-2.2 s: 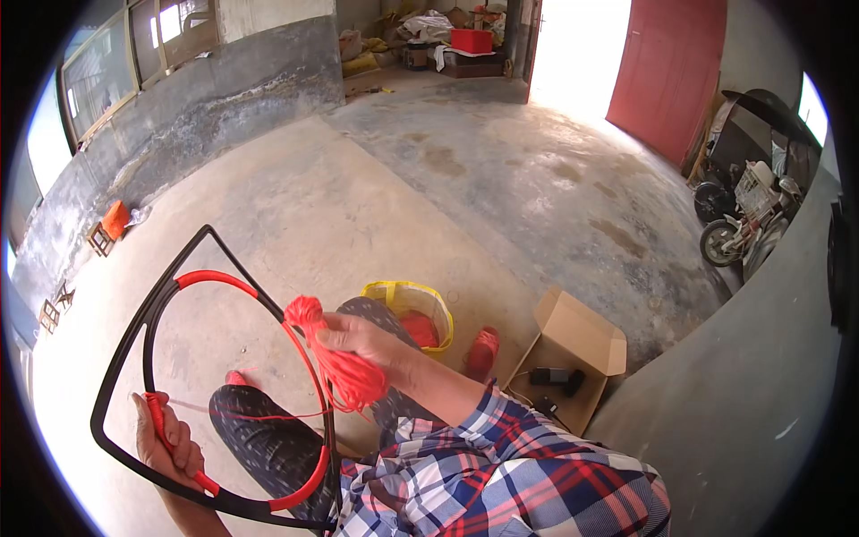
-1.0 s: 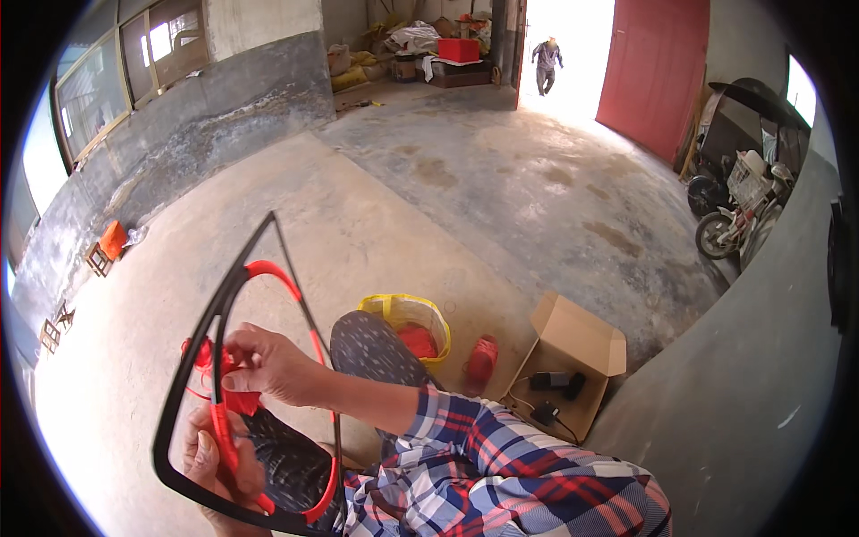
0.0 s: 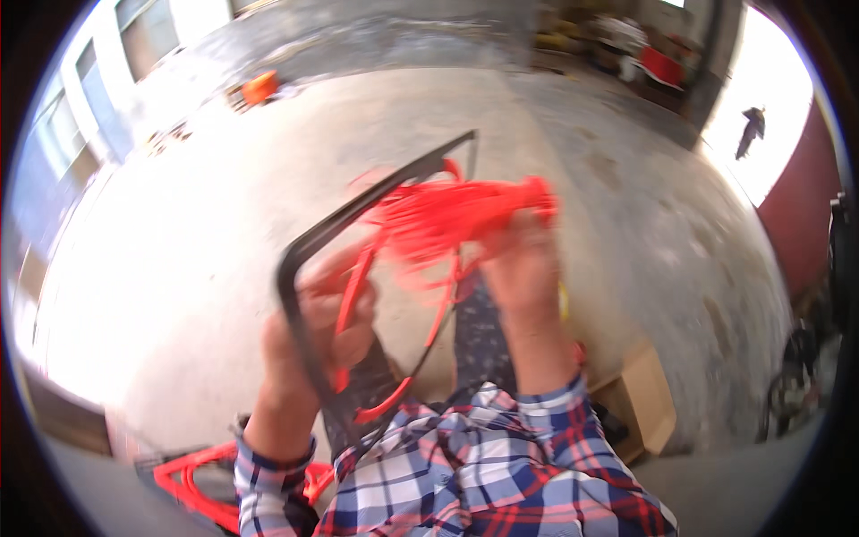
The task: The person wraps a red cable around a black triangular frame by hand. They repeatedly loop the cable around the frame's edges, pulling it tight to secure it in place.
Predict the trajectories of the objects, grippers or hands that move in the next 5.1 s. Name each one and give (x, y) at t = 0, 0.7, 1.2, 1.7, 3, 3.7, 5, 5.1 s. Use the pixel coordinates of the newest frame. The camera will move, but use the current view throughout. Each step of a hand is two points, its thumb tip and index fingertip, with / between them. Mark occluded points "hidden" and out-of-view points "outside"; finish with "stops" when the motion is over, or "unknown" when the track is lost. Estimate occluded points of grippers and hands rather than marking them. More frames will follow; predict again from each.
black triangular frame with red-wrapped ring: (383, 282) (332, 300) (418, 326) (375, 302) (421, 298) (390, 275) (301, 303) (310, 302)
bundle of red cable: (456, 215) (451, 325) (391, 269) (350, 272) (393, 272) (318, 267) (449, 333) (433, 332)
left hand: (328, 295)/(367, 252) (287, 275)/(332, 268) (326, 268)/(420, 279) (372, 282)/(392, 267) (335, 308)/(372, 275) (296, 280)/(328, 249) (252, 286)/(289, 265) (263, 293)/(287, 256)
right hand: (526, 212)/(516, 188) (433, 304)/(434, 289) (421, 267)/(402, 241) (406, 310)/(406, 248) (395, 238)/(383, 229) (373, 295)/(364, 252) (427, 321)/(442, 311) (412, 315)/(421, 307)

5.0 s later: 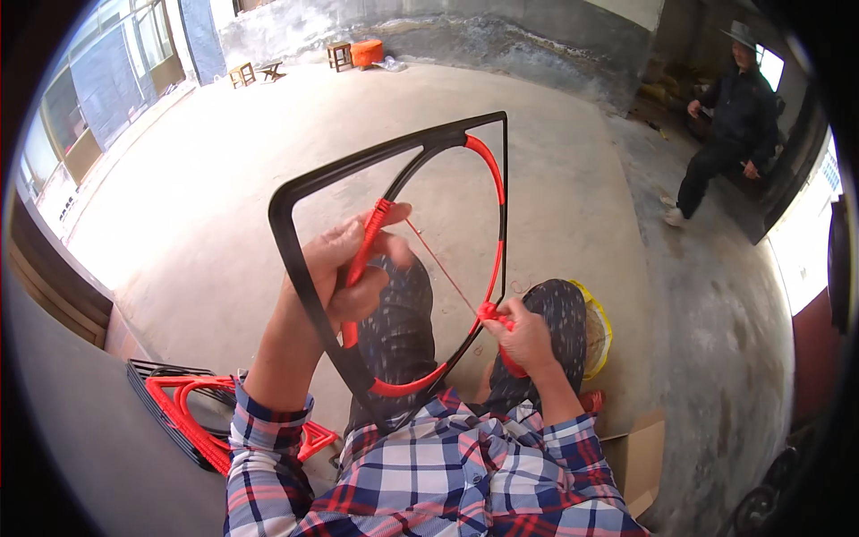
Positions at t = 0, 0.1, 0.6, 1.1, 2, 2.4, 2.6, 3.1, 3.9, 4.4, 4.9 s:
black triangular frame with red-wrapped ring: (403, 255) (419, 256) (551, 317) (468, 260) (465, 268) (559, 318) (506, 295) (470, 273) (462, 259) (541, 324) (461, 270)
bundle of red cable: (505, 336) (494, 329) (515, 288) (443, 227) (469, 290) (525, 301) (489, 251) (513, 237) (468, 283) (507, 283) (466, 231)
left hand: (358, 219)/(401, 212) (374, 230)/(406, 202) (459, 246)/(526, 278) (461, 254)/(478, 238) (432, 247)/(460, 208) (459, 229)/(524, 256) (460, 271)/(497, 296) (440, 261)/(447, 236) (439, 238)/(472, 216) (478, 252)/(525, 270) (450, 267)/(457, 236)
right hand: (489, 317)/(505, 312) (481, 306)/(489, 301) (539, 242)/(475, 246) (490, 280)/(499, 216) (473, 250)/(463, 246) (559, 257)/(488, 250) (529, 231)/(491, 192) (614, 257)/(586, 211) (465, 253)/(466, 241) (533, 221)/(480, 204) (580, 252)/(564, 196)

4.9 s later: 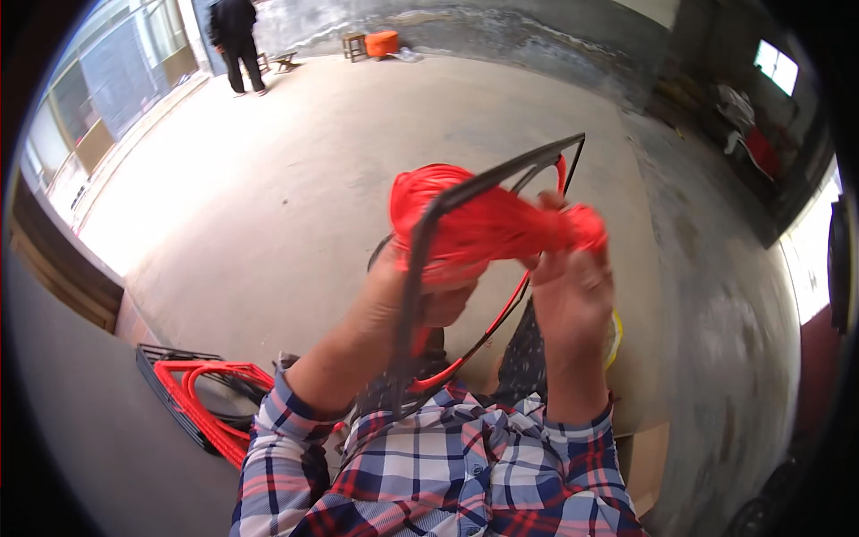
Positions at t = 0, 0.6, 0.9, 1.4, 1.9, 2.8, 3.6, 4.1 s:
black triangular frame with red-wrapped ring: (476, 262) (422, 245) (468, 249) (513, 273) (492, 263) (514, 271) (488, 256) (466, 247)
bundle of red cable: (483, 224) (493, 309) (484, 272) (477, 249) (519, 219) (523, 220) (480, 228) (545, 266)
left hand: (466, 258)/(474, 228) (378, 212)/(425, 213) (447, 240)/(470, 193) (474, 257)/(503, 278) (487, 262)/(501, 226) (465, 228)/(522, 234) (484, 259)/(490, 237) (447, 233)/(459, 196)
right hand: (593, 250)/(579, 194) (483, 296)/(491, 283) (490, 231)/(489, 223) (528, 220)/(498, 198) (605, 250)/(588, 207) (538, 205)/(516, 187) (548, 269)/(543, 216) (585, 254)/(567, 218)

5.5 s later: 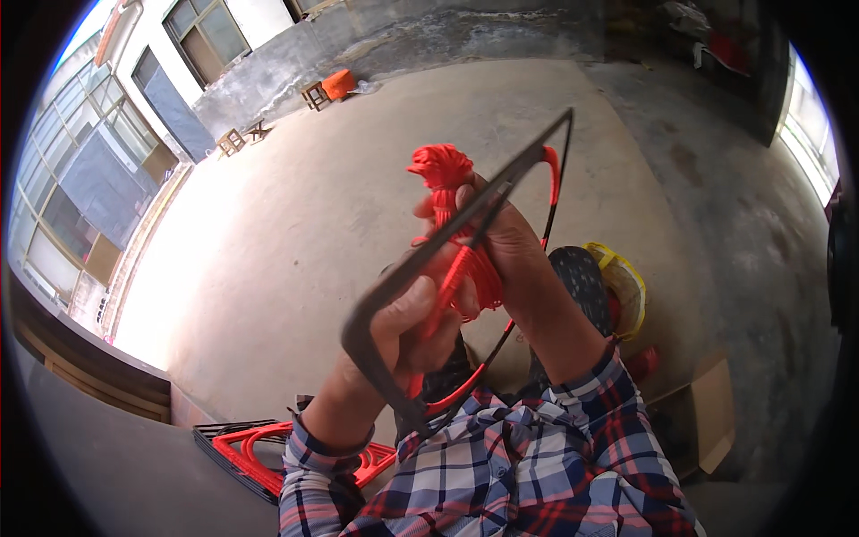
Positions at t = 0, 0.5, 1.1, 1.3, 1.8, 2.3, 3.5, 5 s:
black triangular frame with red-wrapped ring: (463, 268) (446, 272) (423, 275) (415, 278) (445, 276) (476, 280) (423, 271) (510, 299)
bundle of red cable: (456, 228) (408, 245) (573, 223) (509, 286) (467, 265) (470, 220) (589, 244) (461, 290)
left hand: (408, 265)/(462, 248) (407, 258)/(439, 245) (396, 268)/(408, 222) (379, 253)/(399, 227) (417, 268)/(444, 254) (418, 257)/(490, 247) (391, 266)/(401, 224) (401, 258)/(491, 268)
right hand: (465, 188)/(433, 192) (468, 259)/(460, 217) (600, 184)/(573, 160) (525, 244)/(520, 227) (452, 223)/(456, 208) (477, 178)/(456, 176) (630, 206)/(610, 186) (479, 236)/(440, 237)

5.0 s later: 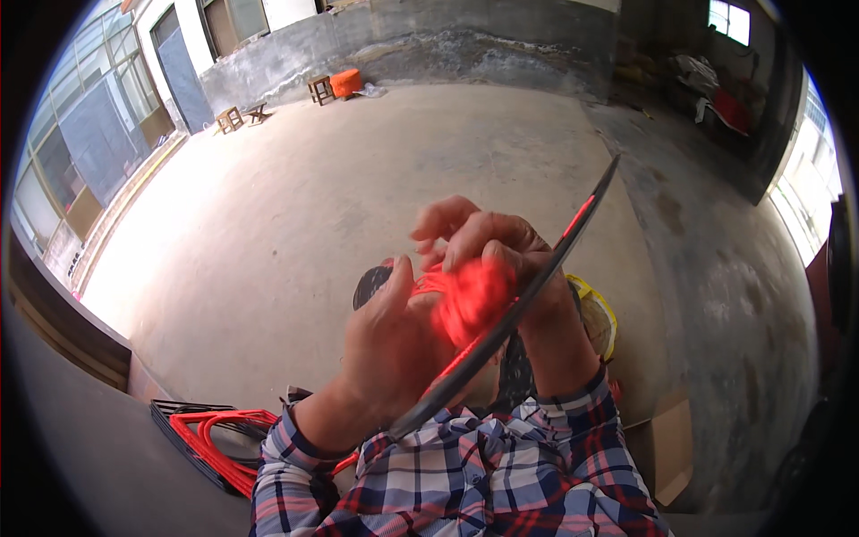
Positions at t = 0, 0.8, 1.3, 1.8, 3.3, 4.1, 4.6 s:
black triangular frame with red-wrapped ring: (510, 309) (423, 287) (390, 282) (505, 306) (425, 280) (436, 276) (423, 280)
bundle of red cable: (467, 295) (539, 247) (514, 316) (471, 236) (464, 321) (391, 249) (549, 233)
left hand: (415, 259)/(493, 280) (408, 288)/(428, 231) (354, 256)/(385, 238) (419, 263)/(486, 266) (399, 258)/(435, 241) (416, 270)/(431, 240) (413, 282)/(428, 225)
right hand: (493, 247)/(454, 245) (611, 235)/(587, 207) (512, 289)/(502, 291) (482, 218)/(459, 207) (452, 285)/(448, 289) (473, 294)/(469, 236) (620, 211)/(596, 183)

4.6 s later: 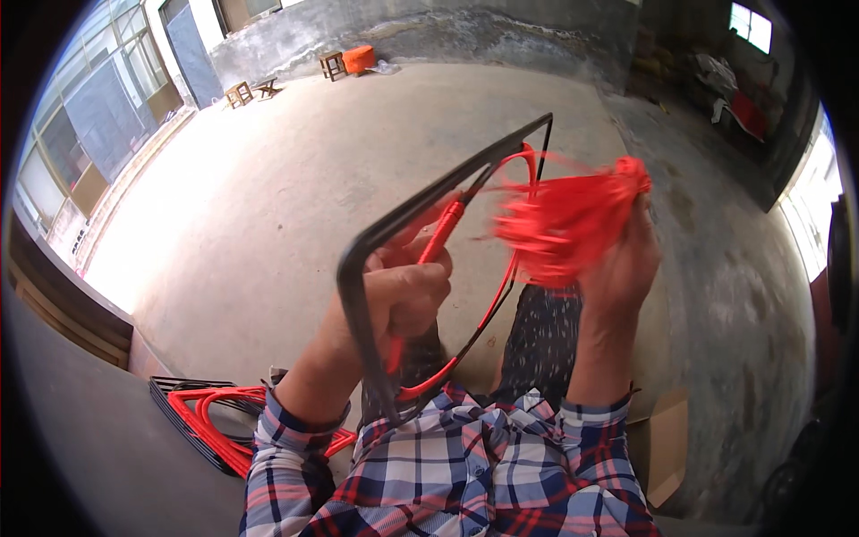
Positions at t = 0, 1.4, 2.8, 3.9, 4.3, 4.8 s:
black triangular frame with red-wrapped ring: (440, 262) (477, 263) (506, 278) (430, 264) (440, 271) (561, 305)
bundle of red cable: (570, 222) (443, 227) (492, 204) (577, 222) (460, 293) (513, 314)
left hand: (430, 263)/(447, 204) (445, 251)/(473, 270) (465, 251)/(522, 243) (406, 246)/(420, 201) (412, 248)/(447, 225) (447, 237)/(525, 257)
right hand: (645, 207)/(622, 175) (511, 236)/(490, 196) (517, 188)/(477, 183) (615, 217)/(608, 197) (452, 275)/(459, 257) (511, 221)/(458, 221)

